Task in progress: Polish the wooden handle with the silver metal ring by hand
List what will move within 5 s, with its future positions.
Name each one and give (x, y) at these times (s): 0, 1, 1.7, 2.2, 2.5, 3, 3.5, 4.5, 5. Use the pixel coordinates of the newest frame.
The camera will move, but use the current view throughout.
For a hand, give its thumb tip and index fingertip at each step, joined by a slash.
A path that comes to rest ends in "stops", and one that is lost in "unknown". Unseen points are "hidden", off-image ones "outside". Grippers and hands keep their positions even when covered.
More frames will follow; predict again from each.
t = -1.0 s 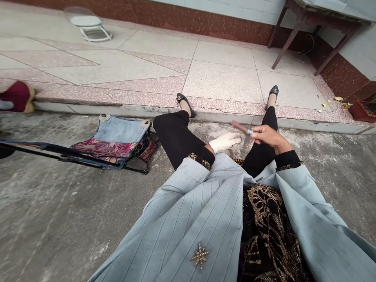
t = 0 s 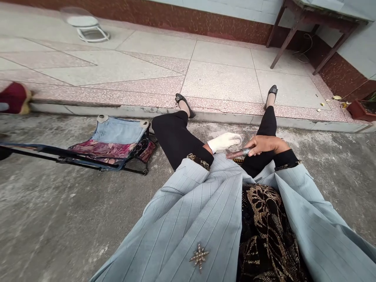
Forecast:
wooden handle with silver metal ring: (246, 152) (246, 145) (246, 145) (251, 128) (251, 135) (249, 128) (250, 127) (251, 125) (246, 149)
right hand: (247, 154)/(245, 153) (247, 149)/(245, 149) (249, 148)/(251, 148) (249, 130)/(252, 134) (251, 137)/(253, 137) (249, 130)/(253, 134) unknown

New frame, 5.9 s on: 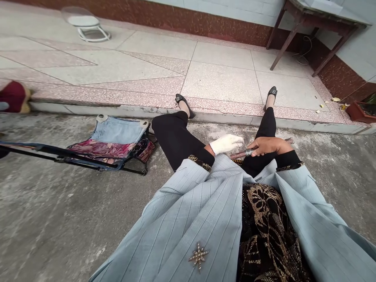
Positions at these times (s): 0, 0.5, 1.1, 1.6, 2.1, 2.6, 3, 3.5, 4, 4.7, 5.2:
wooden handle with silver metal ring: (248, 153) (255, 125) (250, 141) (249, 134) (254, 133) (255, 122) (251, 149) (254, 122) (253, 140) (254, 127) (248, 151)
right hand: (253, 155)/(247, 154) (252, 128)/(250, 128) (252, 146)/(245, 140) (250, 138)/(249, 136) (256, 135)/(249, 134) (255, 124)/(255, 125) (254, 152)/(251, 152) (255, 126)/(252, 125) (254, 143)/(254, 141) (253, 131)/(251, 130) (252, 155)/(245, 154)

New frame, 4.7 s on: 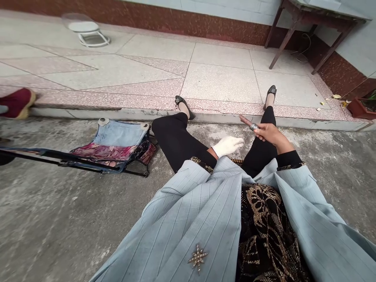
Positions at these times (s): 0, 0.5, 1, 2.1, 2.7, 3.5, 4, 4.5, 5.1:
wooden handle with silver metal ring: (254, 127) (248, 151) (252, 129) (251, 135) (250, 139) (248, 147) (254, 127) (249, 143) (254, 127)
right hand: (253, 131)/(251, 130) (252, 155)/(245, 154) (251, 132)/(249, 129) (253, 137)/(251, 136) (252, 145)/(245, 144) (251, 151)/(252, 152) (253, 130)/(258, 134) (251, 146)/(254, 147) (251, 130)/(256, 133)

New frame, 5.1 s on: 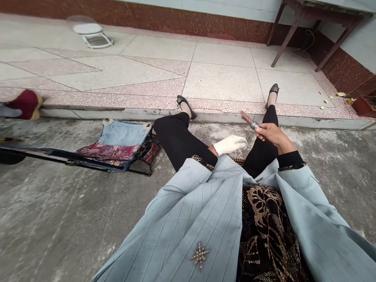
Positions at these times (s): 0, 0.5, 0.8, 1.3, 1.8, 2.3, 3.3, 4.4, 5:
wooden handle with silver metal ring: (255, 126) (252, 144) (256, 128) (254, 137) (258, 122) (251, 143) (250, 146) (249, 145) (251, 140)
right hand: (252, 129)/(257, 133) (254, 148)/(256, 149) (255, 134)/(256, 137) (256, 141)/(258, 142) (256, 127)/(259, 131) (254, 147)/(255, 147) (253, 149)/(255, 150) (252, 148)/(251, 148) (254, 145)/(255, 146)

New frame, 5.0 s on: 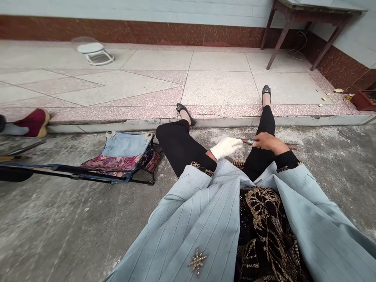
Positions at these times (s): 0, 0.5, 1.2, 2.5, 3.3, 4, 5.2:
wooden handle with silver metal ring: (250, 142) (252, 131) (250, 140) (249, 135) (250, 131) (248, 130) (248, 151)
right hand: (253, 147)/(254, 148) (252, 135)/(255, 138) (252, 147)/(251, 149) (250, 140)/(251, 140) (250, 135)/(253, 138) (247, 133)/(251, 137) (252, 153)/(253, 153)

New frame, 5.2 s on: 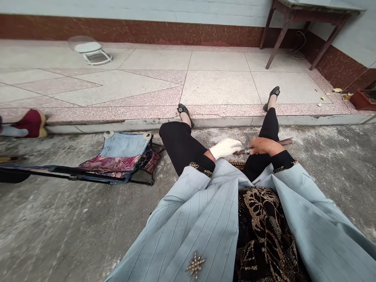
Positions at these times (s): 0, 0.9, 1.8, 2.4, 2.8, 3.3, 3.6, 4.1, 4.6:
wooden handle with silver metal ring: (247, 150) (248, 148) (246, 149) (248, 130) (245, 155) (248, 131) (247, 144) (245, 136) (249, 141)
right hand: (251, 153)/(252, 153) (251, 151)/(252, 152) (247, 153)/(250, 152) (245, 132)/(250, 137) (248, 157)/(248, 158) (246, 135)/(250, 138) (249, 147)/(252, 147) (246, 139)/(245, 141) (251, 145)/(254, 145)

